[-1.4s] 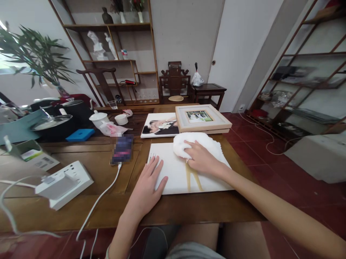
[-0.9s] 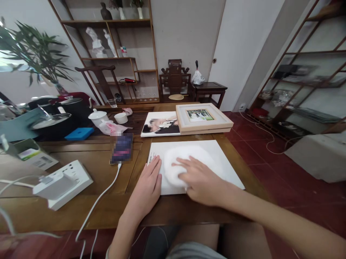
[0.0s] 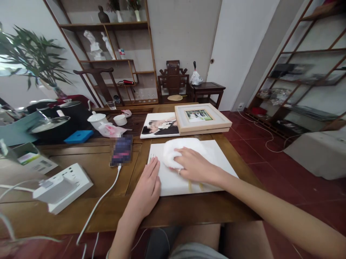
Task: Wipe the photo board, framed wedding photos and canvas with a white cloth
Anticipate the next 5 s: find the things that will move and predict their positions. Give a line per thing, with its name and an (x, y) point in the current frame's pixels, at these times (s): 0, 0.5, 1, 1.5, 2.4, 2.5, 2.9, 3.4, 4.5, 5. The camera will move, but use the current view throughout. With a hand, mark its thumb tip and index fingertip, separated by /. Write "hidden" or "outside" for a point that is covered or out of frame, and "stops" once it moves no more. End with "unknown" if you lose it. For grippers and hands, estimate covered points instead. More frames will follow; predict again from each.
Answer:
fluffy white cloth: (185, 155) (179, 176) (184, 153) (197, 149) (216, 152) (220, 159) (228, 177) (213, 146) (217, 155) (228, 182)
left hand: (159, 177)/(162, 161) (156, 176)/(155, 154) (160, 173)/(164, 164) stops
right hand: (173, 168)/(174, 165) (173, 205)/(168, 200) (166, 153)/(174, 156) (182, 144)/(187, 149) (216, 166)/(207, 166) (223, 178)/(213, 178) (248, 205)/(240, 211) (205, 153)/(209, 157) (208, 162)/(212, 165) (232, 207)/(216, 205)

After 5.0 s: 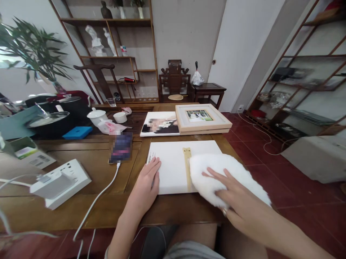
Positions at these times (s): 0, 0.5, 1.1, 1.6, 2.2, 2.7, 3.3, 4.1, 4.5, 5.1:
fluffy white cloth: (227, 182) (208, 157) (208, 190) (199, 150) (195, 171) (178, 171) (189, 151) (219, 149) (234, 184) (217, 148)
left hand: (158, 173)/(162, 163) (159, 173)/(162, 163) (159, 173)/(162, 163) (159, 172)/(163, 163) (158, 173)/(162, 163) (150, 168)/(154, 152) (161, 172)/(165, 161) (159, 171)/(165, 160) (159, 171)/(165, 161) (158, 171)/(161, 158)
right hand: (231, 207)/(214, 205) (195, 160)/(189, 159) (217, 219)/(192, 212) (191, 161)/(179, 157) (195, 198)/(179, 191) (172, 194)/(161, 194) (179, 157)/(179, 157) (214, 155)/(211, 155) (247, 207)/(235, 211) (214, 157)/(209, 156)

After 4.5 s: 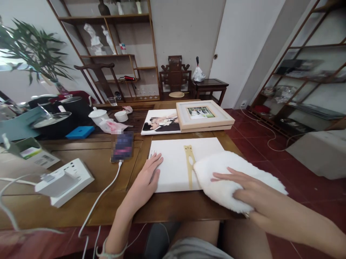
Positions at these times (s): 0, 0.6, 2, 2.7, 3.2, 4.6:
fluffy white cloth: (237, 181) (219, 145) hidden (205, 169) (191, 147) (190, 189)
left hand: (161, 170)/(166, 160) (160, 170)/(163, 157) (161, 168)/(163, 156) (161, 169)/(163, 156) (161, 169)/(164, 156) (159, 167)/(162, 153)
right hand: (250, 205)/(238, 209) (216, 155)/(211, 154) unknown

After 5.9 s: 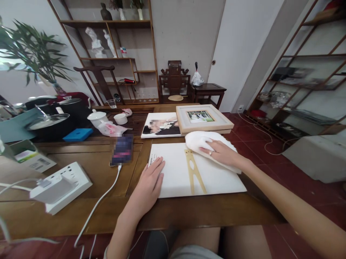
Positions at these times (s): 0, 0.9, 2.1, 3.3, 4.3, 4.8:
fluffy white cloth: (212, 148) (234, 185) (228, 170) (203, 150) (195, 150) (205, 190)
right hand: (200, 149)/(198, 149) (238, 208)/(229, 208) (221, 180)/(221, 181) (190, 153)/(188, 155) (183, 154)/(180, 154) (214, 220)/(191, 214)

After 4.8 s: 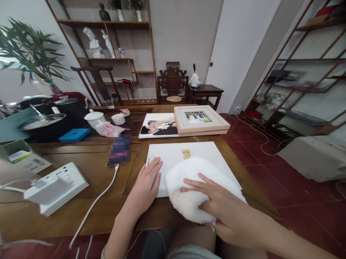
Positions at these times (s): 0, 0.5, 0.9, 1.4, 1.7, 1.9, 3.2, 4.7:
fluffy white cloth: (201, 189) (190, 152) (177, 171) (190, 162) (180, 152) (168, 149) (228, 188) (207, 150)
right hand: (209, 218)/(188, 213) (180, 160)/(175, 156) (174, 194)/(164, 194) (183, 172)/(181, 169) (165, 155)/(167, 157) (153, 156)/(157, 157) (243, 213)/(230, 212) (196, 154)/(191, 152)

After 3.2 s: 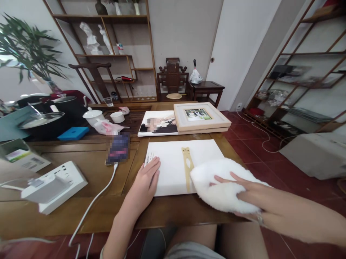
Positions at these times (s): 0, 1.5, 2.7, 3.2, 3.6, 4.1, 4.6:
fluffy white cloth: (228, 187) (208, 148) (204, 149) (201, 172) (194, 147) (194, 182) (181, 158)
left hand: (158, 172)/(164, 163) (159, 171)/(164, 164) (158, 172)/(163, 163) (159, 171)/(163, 163) (158, 172)/(163, 164) (157, 172)/(163, 164) (155, 169)/(158, 153)
right hand: (244, 212)/(230, 211) (196, 152)/(191, 149) (198, 161)/(190, 157) (209, 191)/(197, 193) (188, 157)/(176, 154) (204, 211)/(179, 205) (180, 178)/(167, 173)

